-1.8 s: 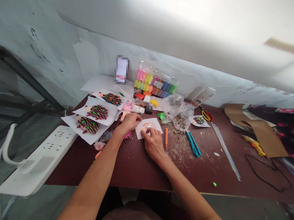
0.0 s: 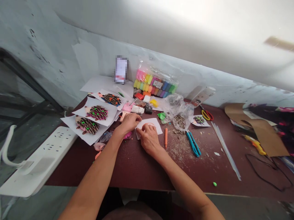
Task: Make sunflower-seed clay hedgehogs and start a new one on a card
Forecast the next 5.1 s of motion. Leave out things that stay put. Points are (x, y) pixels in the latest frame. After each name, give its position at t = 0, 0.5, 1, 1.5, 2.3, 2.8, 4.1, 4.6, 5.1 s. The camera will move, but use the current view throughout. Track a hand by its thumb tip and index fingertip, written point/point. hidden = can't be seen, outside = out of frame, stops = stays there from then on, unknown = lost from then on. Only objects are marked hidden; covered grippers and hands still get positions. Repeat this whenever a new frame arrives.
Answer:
right hand: (141, 133)/(136, 131) (140, 133)/(136, 130) (142, 135)/(138, 132) (148, 133)/(144, 131) (148, 135)/(143, 130) (144, 139)/(138, 134) (144, 138)/(139, 132) (145, 138)/(140, 133) (143, 138)/(138, 132)

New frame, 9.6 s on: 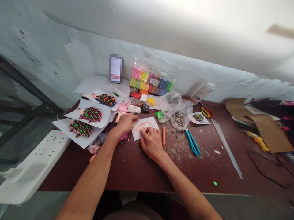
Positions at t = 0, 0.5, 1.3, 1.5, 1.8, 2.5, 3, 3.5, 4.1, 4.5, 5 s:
right hand: (142, 136)/(140, 132) (139, 133)/(140, 129) (140, 130)/(140, 128) (139, 131)/(139, 130) (139, 131)/(137, 129) (135, 133)/(134, 130) (134, 134)/(133, 130) (136, 133)/(136, 130) (139, 133)/(138, 128) (149, 132)/(142, 130) (145, 133)/(139, 131)

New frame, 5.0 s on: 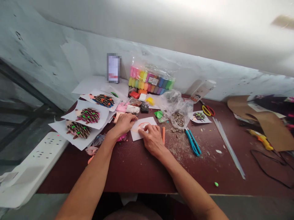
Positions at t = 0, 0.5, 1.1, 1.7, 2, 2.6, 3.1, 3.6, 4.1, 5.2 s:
right hand: (144, 133)/(139, 131) (144, 133)/(138, 133) (150, 131)/(142, 126) (151, 127)/(147, 125) (150, 127)/(147, 127) (143, 128)/(143, 130) (138, 130)/(143, 123) (140, 128)/(143, 121) stops

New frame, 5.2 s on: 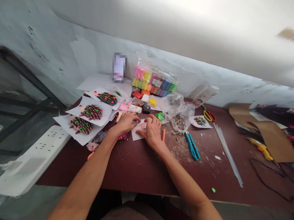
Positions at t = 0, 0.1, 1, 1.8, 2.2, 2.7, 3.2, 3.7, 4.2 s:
right hand: (138, 128)/(144, 120) (138, 128)/(144, 121) (137, 128)/(142, 121) (135, 127)/(141, 120) (135, 127)/(139, 120) (140, 126)/(145, 120) (142, 125)/(149, 120) (146, 126)/(147, 125) (145, 136)/(139, 133)

